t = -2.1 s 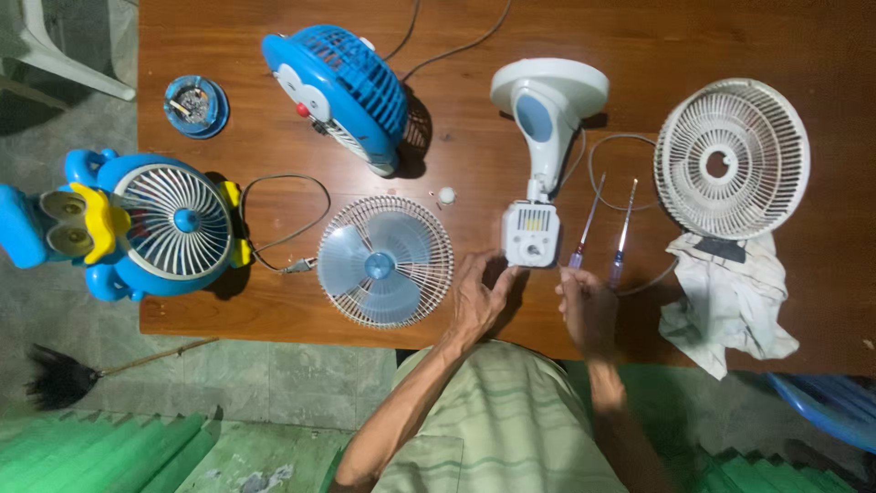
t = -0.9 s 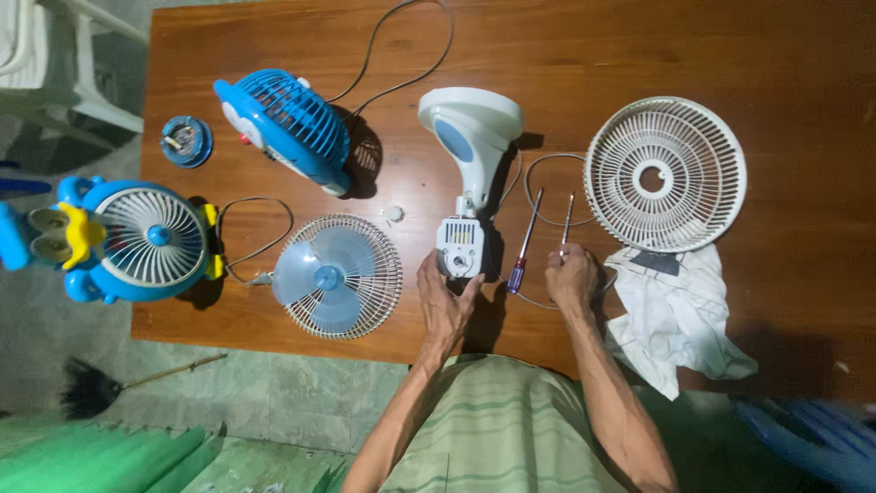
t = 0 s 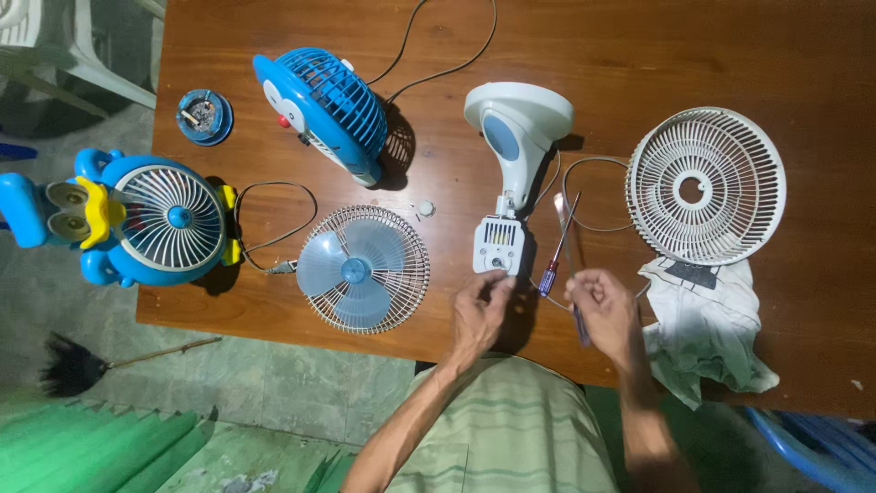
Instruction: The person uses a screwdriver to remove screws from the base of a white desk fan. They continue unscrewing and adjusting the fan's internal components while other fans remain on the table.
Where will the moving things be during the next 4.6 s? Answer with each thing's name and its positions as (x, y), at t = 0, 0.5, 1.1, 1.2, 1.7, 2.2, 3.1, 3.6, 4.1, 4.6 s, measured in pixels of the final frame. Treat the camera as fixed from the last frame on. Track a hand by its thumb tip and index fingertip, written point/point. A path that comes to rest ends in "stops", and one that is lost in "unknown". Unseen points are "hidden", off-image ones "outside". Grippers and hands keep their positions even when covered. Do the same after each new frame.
large purple-handled screwdriver: (575, 290) (558, 339) (605, 334) (604, 316) (566, 296) (552, 288) (548, 284) (547, 275) (562, 278) (559, 281)
left hand: (507, 283)/(501, 275) (507, 275)/(517, 281) (518, 279)/(529, 290) (505, 284)/(499, 279) (524, 277)/(479, 224) (520, 272)/(475, 221) stops
right hand: (574, 288)/(574, 285) (586, 333)/(559, 332) (561, 291)/(558, 283) (556, 273)/(543, 276) (533, 265)/(530, 265) (530, 261)/(531, 280) (521, 260)/(523, 260) stops

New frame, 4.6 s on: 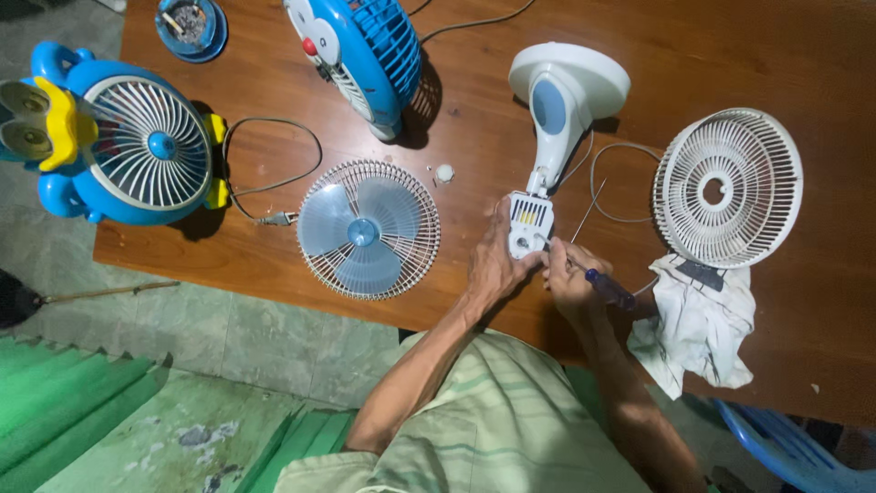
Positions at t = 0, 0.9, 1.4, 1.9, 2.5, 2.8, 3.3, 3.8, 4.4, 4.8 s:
large purple-handled screwdriver: (589, 274) (591, 260) (591, 254) (582, 259) (607, 251) (604, 252) (599, 267) (595, 269) (586, 268) (586, 263)
right hand: (554, 248)/(549, 250) (556, 238)/(547, 262) (561, 251)/(565, 235) (548, 247)/(548, 251) (564, 236)/(555, 259) (566, 232)/(560, 263) (550, 250)/(548, 244) (556, 253)/(557, 249) stops

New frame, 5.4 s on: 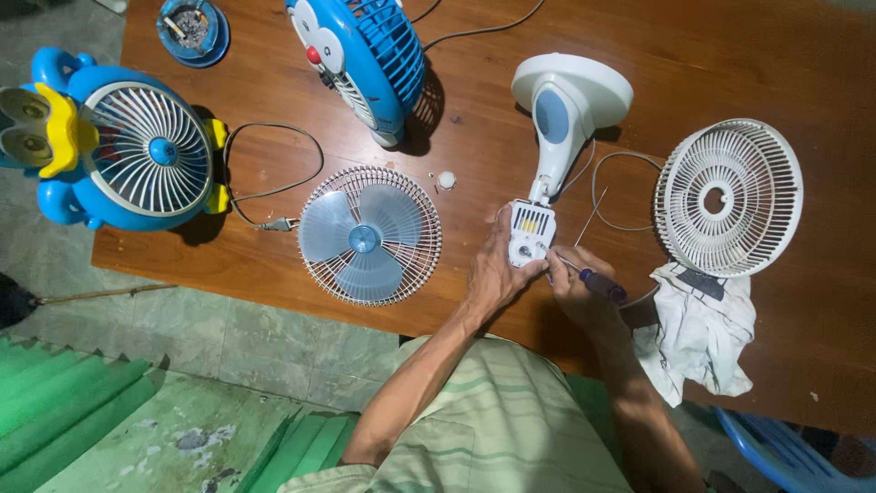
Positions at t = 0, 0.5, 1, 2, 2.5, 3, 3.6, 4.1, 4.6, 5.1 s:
large purple-handled screwdriver: (583, 274) (591, 273) (590, 278) (566, 306) (557, 315) (577, 300) (576, 313) (579, 294) (554, 315) (587, 292)
right hand: (549, 259)/(550, 255) (562, 253)/(557, 249) (560, 257)/(557, 261) (555, 269)/(541, 281) (546, 271)/(547, 275) (559, 261)/(544, 278) (559, 265)/(552, 273) (553, 263)/(536, 278) (545, 274)/(544, 274) (564, 258)/(543, 274)

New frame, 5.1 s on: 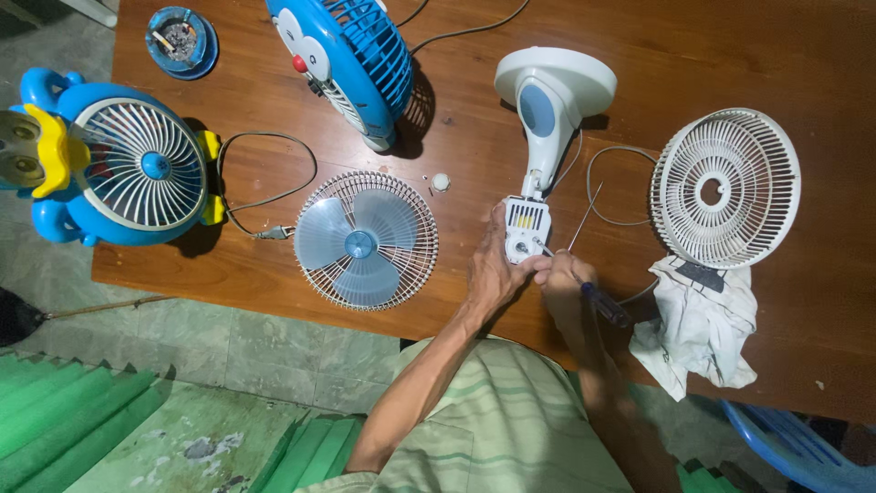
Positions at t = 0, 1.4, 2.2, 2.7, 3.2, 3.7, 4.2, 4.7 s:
large purple-handled screwdriver: (586, 288) (566, 302) (567, 306) (589, 280) (597, 295) (615, 296) (581, 277) (565, 274)
right hand: (562, 254)/(541, 271) (554, 263)/(532, 277) (555, 261)/(536, 276) (562, 253)/(540, 272) (568, 253)/(549, 272) (576, 257)/(566, 273) (542, 246)/(536, 265) (535, 241)/(533, 258)

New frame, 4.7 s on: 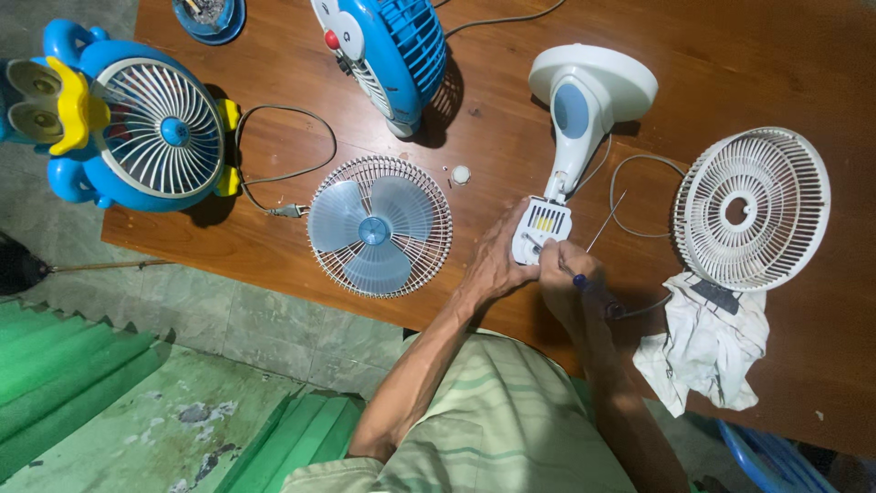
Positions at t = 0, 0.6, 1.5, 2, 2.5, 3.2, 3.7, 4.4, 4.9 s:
large purple-handled screwdriver: (576, 279) (574, 271) (599, 260) (593, 264) (593, 248) (592, 266) (580, 277) (589, 263) (562, 269)
left hand: (542, 263)/(524, 197) (543, 266)/(524, 197) (536, 281)/(534, 235) (534, 280)/(529, 235) (532, 278)/(527, 231) (526, 286)/(518, 203) stops
right hand: (550, 244)/(545, 260) (539, 245)/(543, 251) (544, 242)/(546, 245) (548, 256)/(543, 247) (543, 238)/(544, 241) (546, 238)/(549, 251) (534, 250)/(535, 251) (550, 253)/(546, 238) (524, 260)/(523, 253)

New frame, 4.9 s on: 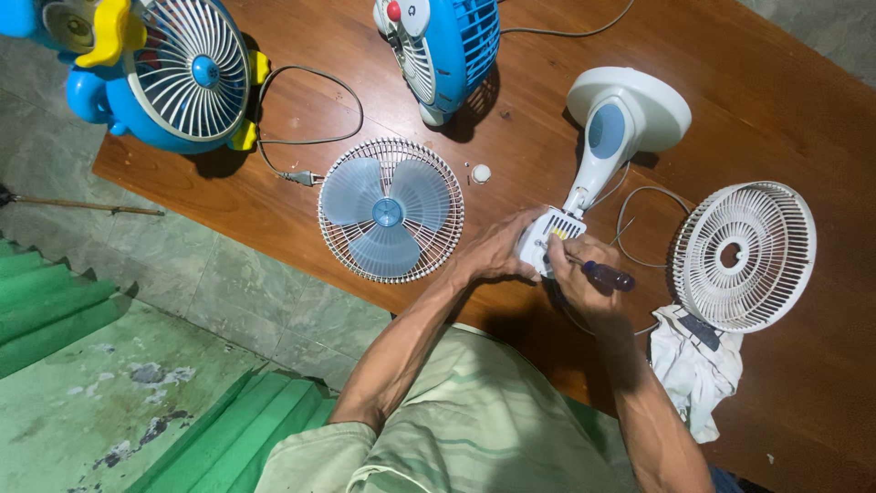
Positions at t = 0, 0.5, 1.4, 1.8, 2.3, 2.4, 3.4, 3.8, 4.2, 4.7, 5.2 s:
large purple-handled screwdriver: (587, 267) (582, 258) (587, 260) (601, 250) (621, 248) (624, 245) (606, 247) (596, 250) (583, 261) (579, 285) (582, 282)
left hand: (535, 282)/(544, 206) (531, 280)/(539, 204) (533, 281)/(540, 206) (534, 280)/(537, 206) (533, 282)/(529, 211) (534, 278)/(522, 214) (536, 270)/(527, 227) stops
right hand: (549, 253)/(552, 245) (546, 235)/(551, 239) (550, 240)/(553, 248) (551, 236)/(555, 245) (588, 240)/(585, 244) (594, 238)/(591, 240) (587, 239)/(588, 239) (579, 243)/(585, 244) (572, 256)/(574, 256) (569, 280)/(575, 271) (569, 279)/(579, 279)

